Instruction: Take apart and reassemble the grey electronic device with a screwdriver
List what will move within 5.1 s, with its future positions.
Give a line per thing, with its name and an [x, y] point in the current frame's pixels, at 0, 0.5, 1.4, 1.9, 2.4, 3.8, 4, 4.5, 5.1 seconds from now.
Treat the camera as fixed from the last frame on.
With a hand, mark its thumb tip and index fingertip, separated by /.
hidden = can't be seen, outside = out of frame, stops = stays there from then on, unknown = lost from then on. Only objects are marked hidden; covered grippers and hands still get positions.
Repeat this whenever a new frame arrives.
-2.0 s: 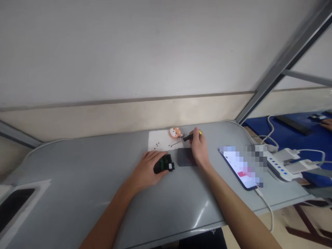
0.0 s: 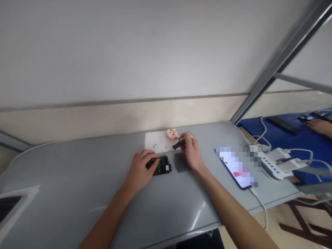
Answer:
black and yellow screwdriver: [178, 145] [177, 151] [171, 147] [169, 144] [175, 144] [177, 145] [173, 144] [173, 145] [176, 139]
left hand: [157, 157]/[160, 157] [166, 170]/[168, 157] [164, 170]/[165, 163] stops
right hand: [187, 131]/[180, 140] [177, 141]/[177, 148] [163, 145]/[166, 151] [162, 139]/[163, 143] [171, 135]/[176, 139] [176, 131]/[177, 138] [179, 129]/[171, 135] [176, 131]/[174, 137] [178, 129]/[176, 133]

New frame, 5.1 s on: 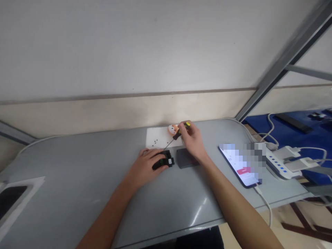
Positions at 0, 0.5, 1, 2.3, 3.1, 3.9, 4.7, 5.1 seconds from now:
black and yellow screwdriver: [177, 136] [180, 132] [176, 134] [167, 141] [160, 144] [156, 142] [160, 140] [161, 141]
left hand: [166, 165]/[167, 160] [156, 152]/[159, 151] [156, 151]/[157, 149] [145, 152]/[150, 152] [149, 155]/[154, 156] stops
right hand: [180, 125]/[178, 130] [183, 122]/[181, 126] [183, 122]/[178, 129] [168, 134]/[169, 137] [159, 138]/[161, 141] [153, 129]/[153, 132] [166, 123]/[155, 127] [161, 124]/[162, 130]

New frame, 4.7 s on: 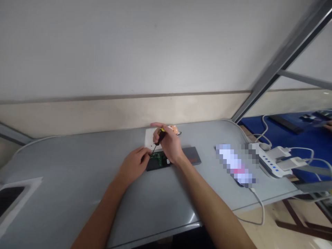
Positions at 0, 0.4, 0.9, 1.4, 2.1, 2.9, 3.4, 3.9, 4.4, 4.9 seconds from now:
black and yellow screwdriver: [158, 140] [159, 142] [160, 142] [160, 140] [189, 156] [172, 159] [170, 152] [187, 139] [171, 140] [177, 143]
device base with green circuit board: [158, 160] [158, 160] [159, 161] [159, 160] [158, 160] [157, 162] [160, 163] [166, 163] [162, 159] [162, 159]
grey vented device cover: [189, 156] [189, 156] [189, 156] [189, 156] [184, 159] [164, 161] [164, 161] [166, 160] [161, 154] [161, 155]
left hand: [147, 154]/[152, 155] [147, 154]/[151, 155] [147, 154]/[152, 155] [147, 155]/[152, 155] [148, 170]/[150, 150] [155, 173]/[156, 150] [156, 173]/[159, 152] [159, 170]/[159, 154] [152, 154]/[151, 165] [154, 162]/[156, 154]
right hand: [164, 124]/[154, 128] [159, 125]/[161, 131] [163, 125]/[158, 130] [165, 125]/[157, 128] [188, 167]/[179, 150] [171, 173]/[161, 157] [164, 151]/[164, 153] [199, 126]/[186, 130] [176, 135]/[173, 138] [185, 129]/[180, 139]

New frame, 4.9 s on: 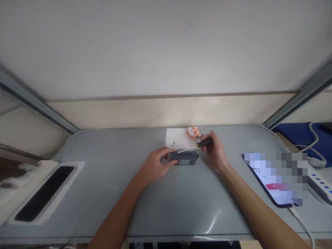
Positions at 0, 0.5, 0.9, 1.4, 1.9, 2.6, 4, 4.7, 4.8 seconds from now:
black and yellow screwdriver: [200, 145] [196, 147] [196, 147] [198, 143] [193, 141] [211, 143] [195, 139] [200, 135] [202, 134]
device base with green circuit board: [184, 159] [184, 159] [184, 159] [184, 160] [184, 159] [184, 159] [184, 159] [189, 161] [190, 161]
grey vented device cover: [184, 154] [184, 154] [184, 154] [184, 155] [184, 154] [184, 155] [184, 154] [189, 156] [190, 157]
left hand: [176, 161]/[177, 153] [170, 160]/[174, 155] [172, 159]/[175, 160] [173, 157]/[174, 160] [174, 156]/[173, 160] [172, 160]/[173, 164] [170, 146]/[176, 143] [181, 155]/[180, 154] [182, 155]/[182, 154]
right hand: [210, 130]/[203, 140] [205, 133]/[197, 143] [205, 133]/[197, 143] [209, 131]/[200, 139] [199, 134]/[193, 141] [218, 131]/[217, 137] [202, 133]/[195, 138] [210, 128]/[201, 133] [213, 127]/[204, 132]

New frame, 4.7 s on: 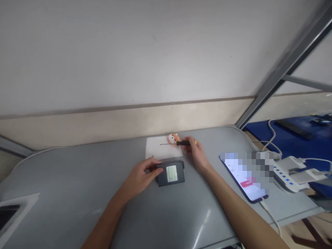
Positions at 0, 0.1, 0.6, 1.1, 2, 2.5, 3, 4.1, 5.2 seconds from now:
black and yellow screwdriver: [181, 143] [182, 142] [193, 140] [188, 149] [182, 152] [183, 150] [174, 151] [191, 145] [191, 150]
device base with green circuit board: [170, 174] [172, 173] [174, 174] [169, 170] [170, 170] [171, 171] [171, 171] [161, 171] [161, 174]
grey vented device cover: [170, 168] [172, 168] [173, 169] [169, 168] [170, 168] [171, 169] [171, 169] [161, 170] [161, 172]
left hand: [162, 168]/[162, 167] [164, 167]/[164, 166] [167, 187]/[172, 164] [162, 166]/[160, 176] [156, 163]/[160, 163] [160, 168]/[157, 166] [153, 161]/[152, 166] [154, 166]/[159, 165] [168, 171]/[169, 165]
right hand: [189, 136]/[182, 141] [192, 135]/[185, 140] [203, 130]/[195, 136] [198, 132]/[191, 143] [188, 137]/[183, 148] [191, 136]/[184, 146] [179, 144]/[175, 149] [201, 132]/[194, 141] [197, 134]/[193, 145]

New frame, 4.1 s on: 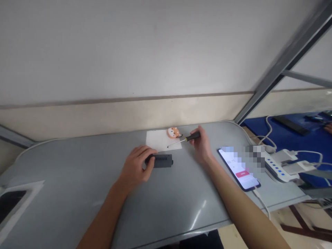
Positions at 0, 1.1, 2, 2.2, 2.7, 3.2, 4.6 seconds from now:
black and yellow screwdriver: [189, 138] [189, 143] [189, 138] [186, 139] [184, 143] [173, 148] [176, 149]
left hand: [153, 157]/[158, 156] [166, 162]/[167, 156] [165, 162]/[170, 156] [153, 156]/[156, 155] [150, 158]/[151, 158] [150, 157]/[151, 158] [152, 160]/[153, 160]
right hand: [199, 125]/[192, 135] [195, 128]/[191, 138] [198, 126]/[192, 135] [196, 126]/[189, 135] [194, 128]/[186, 138] [184, 134]/[176, 143] [184, 134]/[179, 144]

